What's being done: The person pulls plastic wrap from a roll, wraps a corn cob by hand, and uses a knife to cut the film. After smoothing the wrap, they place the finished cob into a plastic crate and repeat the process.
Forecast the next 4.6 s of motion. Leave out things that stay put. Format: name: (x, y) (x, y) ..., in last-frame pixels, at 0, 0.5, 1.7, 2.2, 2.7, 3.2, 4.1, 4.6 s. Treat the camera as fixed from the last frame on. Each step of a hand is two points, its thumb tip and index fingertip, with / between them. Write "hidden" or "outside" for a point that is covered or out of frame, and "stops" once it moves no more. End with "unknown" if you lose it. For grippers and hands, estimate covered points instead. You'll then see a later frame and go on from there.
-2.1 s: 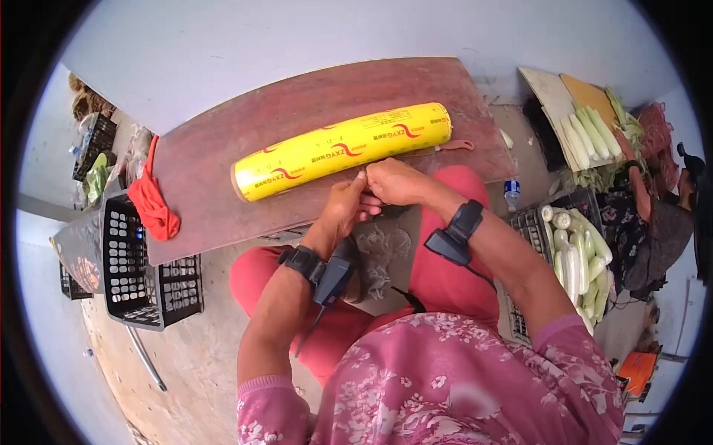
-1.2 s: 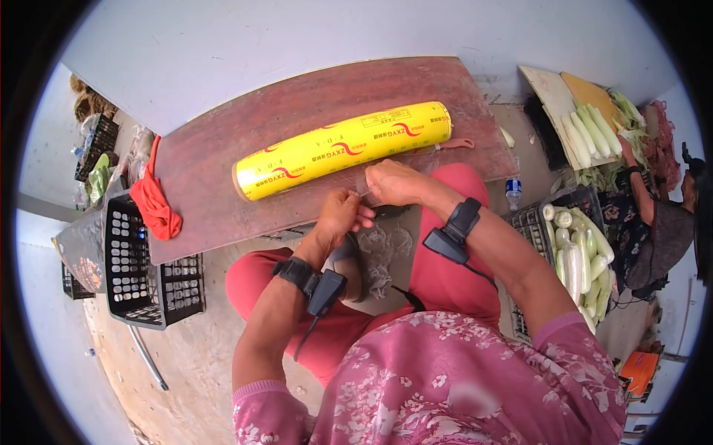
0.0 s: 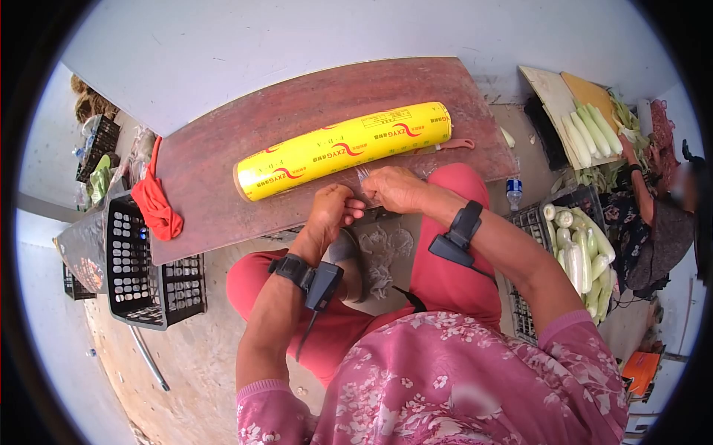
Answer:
left hand: (347, 190)/(354, 192) (355, 188)/(363, 186) (361, 195)/(365, 202) (357, 199)/(361, 203) stops
right hand: (379, 197)/(376, 196) (383, 188)/(381, 181) (385, 192)/(381, 192) (386, 201)/(379, 198) (387, 219)/(384, 209) (452, 150)/(453, 153) (421, 157)/(410, 150) (453, 175)/(456, 175)

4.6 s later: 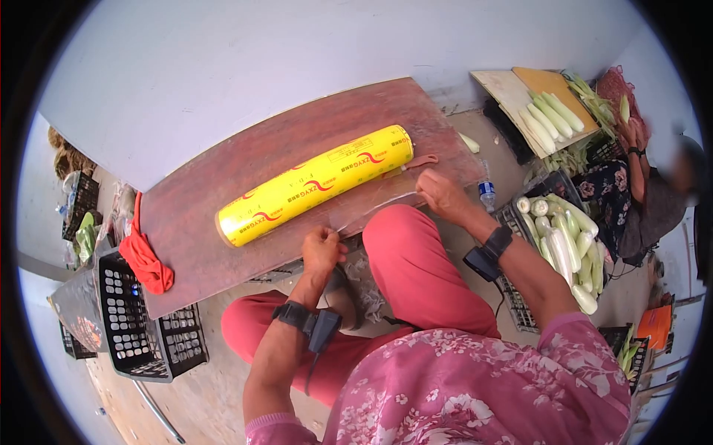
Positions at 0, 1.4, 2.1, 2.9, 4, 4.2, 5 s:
yellow roll of plastic wrap: (315, 182) (315, 182) (315, 182) (315, 182) (308, 179) (308, 174) (299, 161)
knife with pink handle: (411, 164) (411, 164) (419, 169) (452, 149) (436, 145) (436, 145) hidden
right hand: (422, 191)/(424, 190) (437, 214)/(434, 208) (440, 170)/(438, 161) (478, 159)/(481, 154) (375, 168)/(361, 146) (374, 164)/(359, 142) (378, 152)/(362, 120)

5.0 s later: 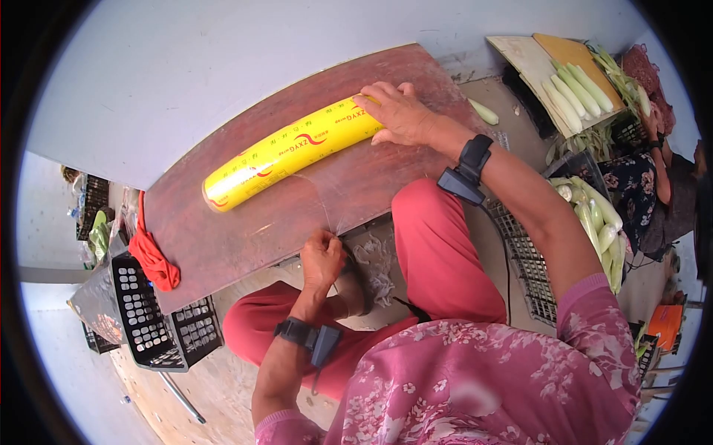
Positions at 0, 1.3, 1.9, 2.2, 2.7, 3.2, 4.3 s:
yellow roll of plastic wrap: (294, 146) (290, 132) (297, 134) (295, 135) (297, 136) stops
right hand: (378, 134)/(357, 99) (380, 110)/(367, 90) (395, 107)/(379, 89) (394, 107)/(379, 91) (395, 114)/(382, 92) (395, 118)/(381, 92) (398, 121)/(387, 93)

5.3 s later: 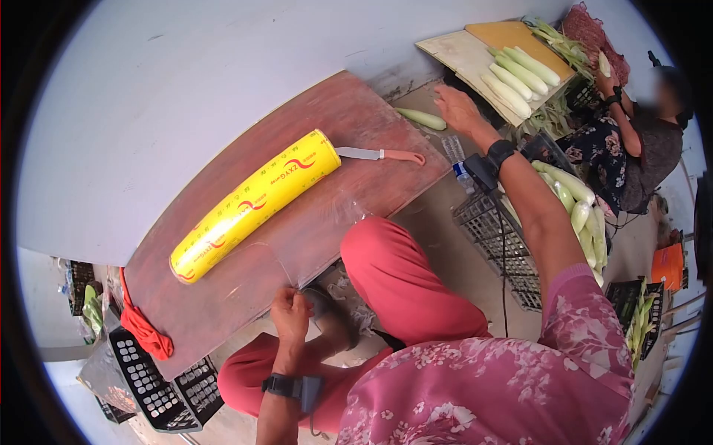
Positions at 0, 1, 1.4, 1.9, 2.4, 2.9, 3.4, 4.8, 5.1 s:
pale green corn cob: (423, 119) (423, 119) (421, 118) (415, 124) (429, 122) (431, 73) (297, 239) (315, 237) (315, 236)
left hand: (297, 292)/(300, 294) (297, 296)/(296, 303) (297, 295)/(295, 303) (297, 297)/(296, 303) (298, 296)/(298, 303) (298, 295)/(298, 299) (296, 292)/(300, 296) (273, 264)/(275, 262) (279, 264)/(282, 259)
right hand: (436, 101)/(435, 89) (437, 134)/(439, 115) (434, 134)/(441, 115) (426, 139)/(432, 127) (431, 134)/(437, 137) (437, 97)/(435, 91) (338, 229)/(314, 214) (356, 225)/(328, 214) (356, 224)/(329, 215)

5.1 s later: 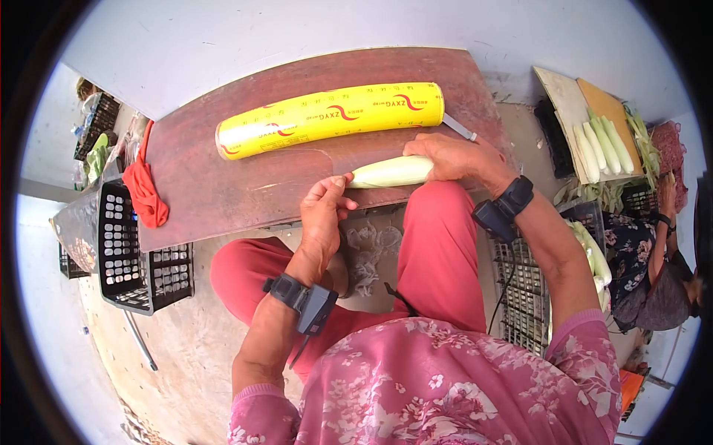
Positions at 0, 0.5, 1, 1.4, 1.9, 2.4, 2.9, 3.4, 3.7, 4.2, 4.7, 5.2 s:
left hand: (340, 181)/(345, 177) (349, 189)/(350, 174) (361, 192)/(349, 172) (376, 190)/(352, 167) (374, 183)/(358, 170) (374, 185)/(361, 175) (372, 183)/(362, 173) (373, 185)/(361, 173) (373, 183)/(361, 174) (369, 184)/(361, 174) (375, 193)/(360, 174) (375, 196)/(358, 174)
right hand: (430, 183)/(409, 162) (428, 183)/(408, 160) (429, 183)/(408, 159) (428, 184)/(407, 158) (428, 184)/(420, 159) (414, 185)/(417, 177) (423, 178)/(423, 175) (430, 215)/(433, 199) (427, 205)/(432, 200) (443, 191)/(448, 187) (444, 172)/(451, 174) (446, 169)/(451, 171)

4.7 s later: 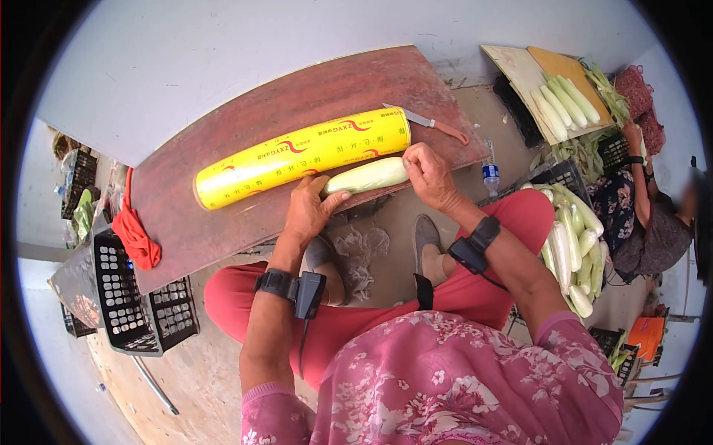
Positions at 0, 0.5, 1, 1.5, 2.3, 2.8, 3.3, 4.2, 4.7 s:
left hand: (347, 194)/(331, 180) (348, 197)/(329, 180) (346, 191)/(329, 182) (346, 189)/(330, 181) (340, 184)/(330, 183) (316, 178)/(318, 185) (345, 196)/(337, 182) stops
right hand: (407, 161)/(414, 161) (409, 158)/(414, 159) (402, 155)/(411, 155) (433, 143)/(435, 139) (372, 183)/(371, 171) (373, 176)/(371, 172) (373, 176)/(371, 170) (374, 185)/(369, 173) (372, 183)/(371, 176)

